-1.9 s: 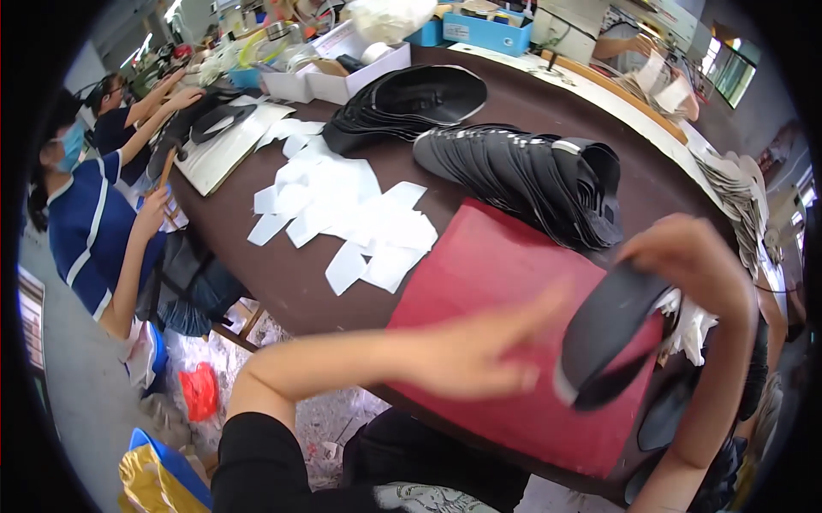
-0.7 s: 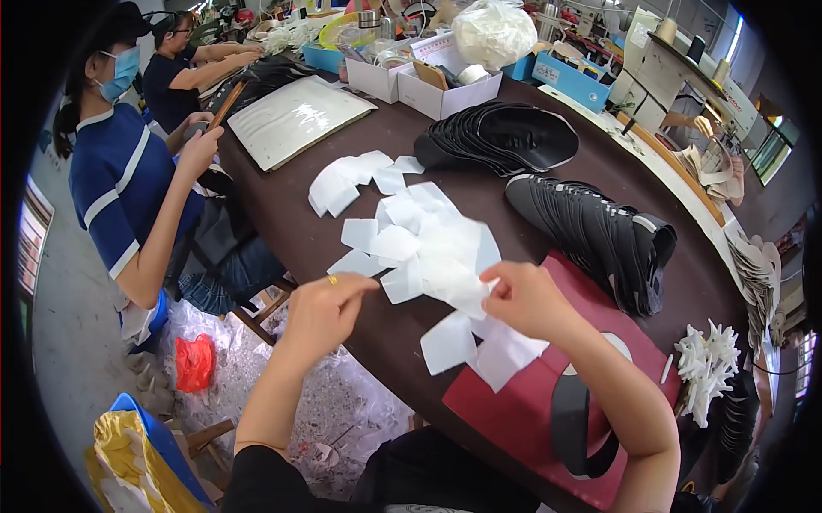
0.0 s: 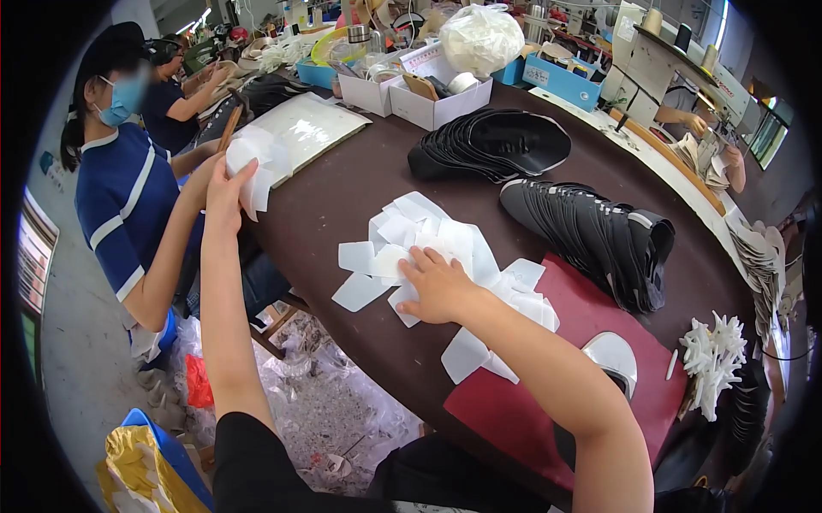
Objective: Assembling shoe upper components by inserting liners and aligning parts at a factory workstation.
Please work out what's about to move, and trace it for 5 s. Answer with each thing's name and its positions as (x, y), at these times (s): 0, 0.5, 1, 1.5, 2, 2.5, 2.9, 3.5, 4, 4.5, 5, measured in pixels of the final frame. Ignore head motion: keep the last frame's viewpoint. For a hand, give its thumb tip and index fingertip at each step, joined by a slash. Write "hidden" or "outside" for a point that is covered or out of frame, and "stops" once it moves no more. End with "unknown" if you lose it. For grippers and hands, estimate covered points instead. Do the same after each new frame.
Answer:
small bunch of white reinforcement pieces: (258, 164) (396, 304) (431, 336) (394, 281) (405, 290) (427, 339) (426, 347) (366, 295) (398, 340) (375, 302) (371, 318)
white notched reinforcement piece: hidden hidden hidden (436, 438) (539, 308) stops
white notched reinforcement piece: hidden hidden hidden hidden hidden hidden hidden (423, 459) (451, 362) (478, 371) (478, 371)
white notched reinforcement piece: hidden hidden hidden hidden hidden hidden hidden hidden hidden (549, 290) (525, 466)
left hand: (267, 166)/(253, 150) (389, 325)/(375, 285) (405, 341)/(420, 316) (366, 266)/(373, 255) (361, 274)/(372, 260) (404, 328)/(408, 313) (407, 328)/(415, 323) (342, 280)/(349, 275) (374, 328)/(376, 310) (366, 296)/(366, 275) (493, 435)/(503, 420)
right hand: (402, 298)/(409, 260) (500, 229)/(503, 200) (437, 341)/(425, 332) (488, 449)/(479, 449) (567, 332)/(569, 311) (452, 340)/(444, 321) (443, 352)/(438, 342) (473, 439)/(462, 425) (473, 358)/(458, 334) (588, 307)/(575, 297) (539, 467)/(540, 452)

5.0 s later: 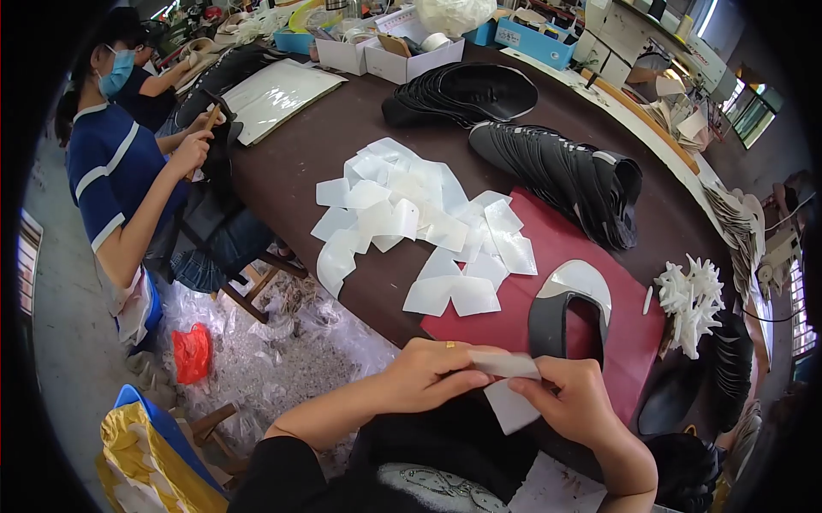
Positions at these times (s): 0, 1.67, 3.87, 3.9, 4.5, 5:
dark shoe upper with white toe cap: (569, 323) (569, 323) (687, 315) (679, 314) (674, 312) (672, 310)
white notched reinforcement piece: (509, 385) (418, 200) (671, 365) (672, 365) (663, 346) (657, 346)
left hand: (473, 353)/(481, 337) (394, 211)/(396, 201) (650, 340)/(665, 300) (652, 338)/(665, 300) (619, 351)/(652, 326) (623, 353)/(650, 331)
right hand: (522, 385)/(522, 370) (430, 202)/(431, 203) (679, 366)/(695, 348) (680, 366)/(697, 349) (678, 348)/(703, 341) (674, 348)/(699, 342)

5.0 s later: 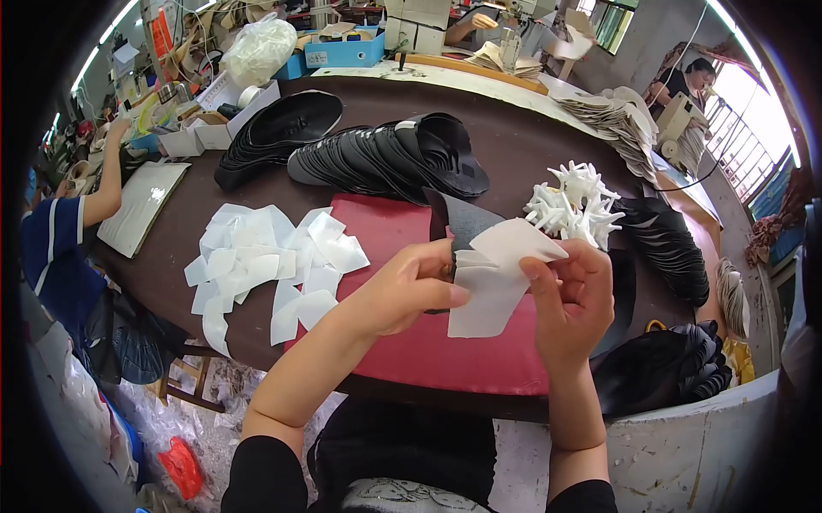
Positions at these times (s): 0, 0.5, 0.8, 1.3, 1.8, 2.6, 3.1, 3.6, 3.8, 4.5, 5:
dark shoe upper with white toe cap: (462, 228) (459, 242) (441, 246) (433, 254) (395, 259) (411, 291) (412, 291) (408, 339) (398, 354) (429, 279) (458, 302)
white notched reinforcement piece: (497, 272) (488, 290) (482, 316) (434, 298) (416, 320) (408, 327) (413, 321) (415, 322) (416, 322) (419, 323) (460, 317)
small white foam strip: (518, 231) (518, 231) (518, 231) (518, 231) (518, 231) (518, 231) (518, 231) (518, 231) (518, 231) (510, 227) (497, 333)
left hand: (458, 298)/(487, 260) (481, 290)/(479, 292) (480, 311)/(473, 315) (438, 295)/(438, 292) (422, 270)/(442, 264) (393, 309)/(400, 304) (381, 381)/(396, 371) (426, 310)/(446, 301) (421, 315)/(439, 303) (419, 348)/(438, 335) (425, 311)/(446, 293)
right hand: (519, 265)/(551, 242) (515, 277)/(526, 253) (502, 283)/(500, 271) (476, 301)/(475, 289) (444, 312)/(448, 310) (449, 312)/(443, 325) (444, 305)/(440, 303) (487, 312)/(480, 302) (476, 322)/(466, 318) (516, 235)/(514, 232) (519, 324)/(526, 302)

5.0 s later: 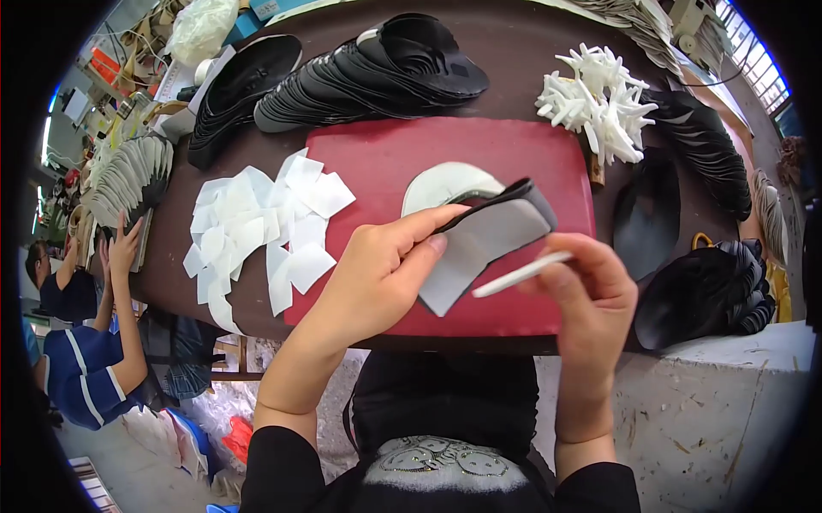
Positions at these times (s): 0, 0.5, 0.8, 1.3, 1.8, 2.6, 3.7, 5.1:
dark shoe upper with white toe cap: (473, 231) (485, 232) (483, 232) (480, 233) (459, 238) (448, 285) (455, 243) (471, 245)
black shoe liner: (646, 212) (646, 212) (646, 212) (646, 212) (646, 212) (646, 212) (656, 228) (474, 256)
white notched reinforcement piece: (475, 250) (485, 274) (488, 278) (494, 267) (470, 272) (402, 286) (447, 172) hidden
small white foam strip: (520, 274) (489, 246) (492, 242) (494, 243) (478, 249) hidden hidden hidden
left hand: (428, 252)/(453, 224) (451, 264)/(480, 238) (471, 261)/(479, 233) (469, 262)/(477, 237) (442, 268)/(449, 241) (390, 257)/(431, 234) (632, 224)/(625, 215) (441, 296)/(419, 250)
right hand: (548, 259)/(555, 228) (504, 250)/(520, 231) (502, 248)/(518, 230) (517, 246)/(530, 226) (500, 242)/(507, 231) (517, 292)/(507, 288) (648, 264)/(662, 273) (525, 286)/(524, 261)

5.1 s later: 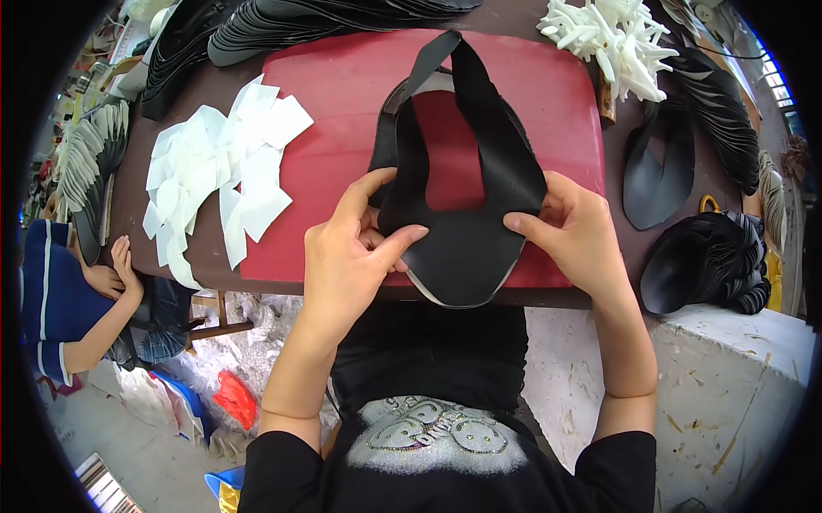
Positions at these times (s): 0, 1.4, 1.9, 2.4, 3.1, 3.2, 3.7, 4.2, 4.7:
dark shoe upper with white toe cap: (452, 173) (410, 179) (442, 181) (474, 177) (421, 163) (427, 176) (435, 180) (438, 174) (434, 154)
black shoe liner: (456, 186) (452, 181) (456, 184) (477, 183) (412, 160) (422, 173) (439, 188) (451, 182) (435, 162)
left hand: (415, 235)/(388, 179) (470, 281)/(481, 228) (474, 288)/(496, 242) (510, 270)/(518, 220) (448, 266)/(454, 224) (449, 274)/(457, 231) (481, 238)/(499, 196) (495, 239)/(505, 199) (513, 209)/(517, 174)
right hand: (518, 225)/(517, 194) (489, 185)/(484, 157) (524, 195)/(524, 171) (543, 189)/(546, 172) (501, 155)/(508, 141) (516, 162)/(520, 141) (532, 189)/(525, 158) (568, 171)/(562, 136) (583, 129)/(573, 112)

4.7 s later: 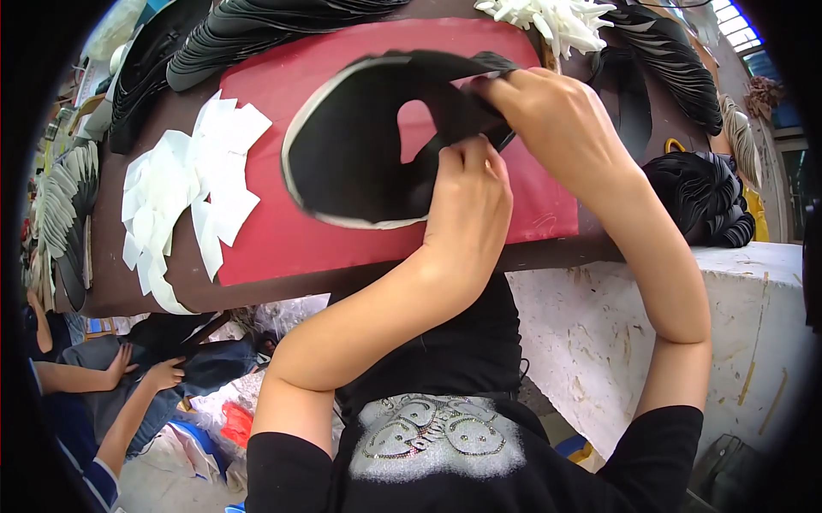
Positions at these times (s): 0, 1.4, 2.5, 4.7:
dark shoe upper with white toe cap: (392, 139) (484, 73) (485, 113) (368, 157)
black shoe liner: (392, 141) (492, 78) (489, 88) (374, 161)
left hand: (476, 176)/(475, 141) (456, 137)/(448, 141) (425, 153)/(440, 125) (343, 218)/(333, 187)
right hand: (529, 85)/(516, 71) (509, 103)/(537, 115) (487, 100)/(498, 107) (452, 182)/(434, 167)

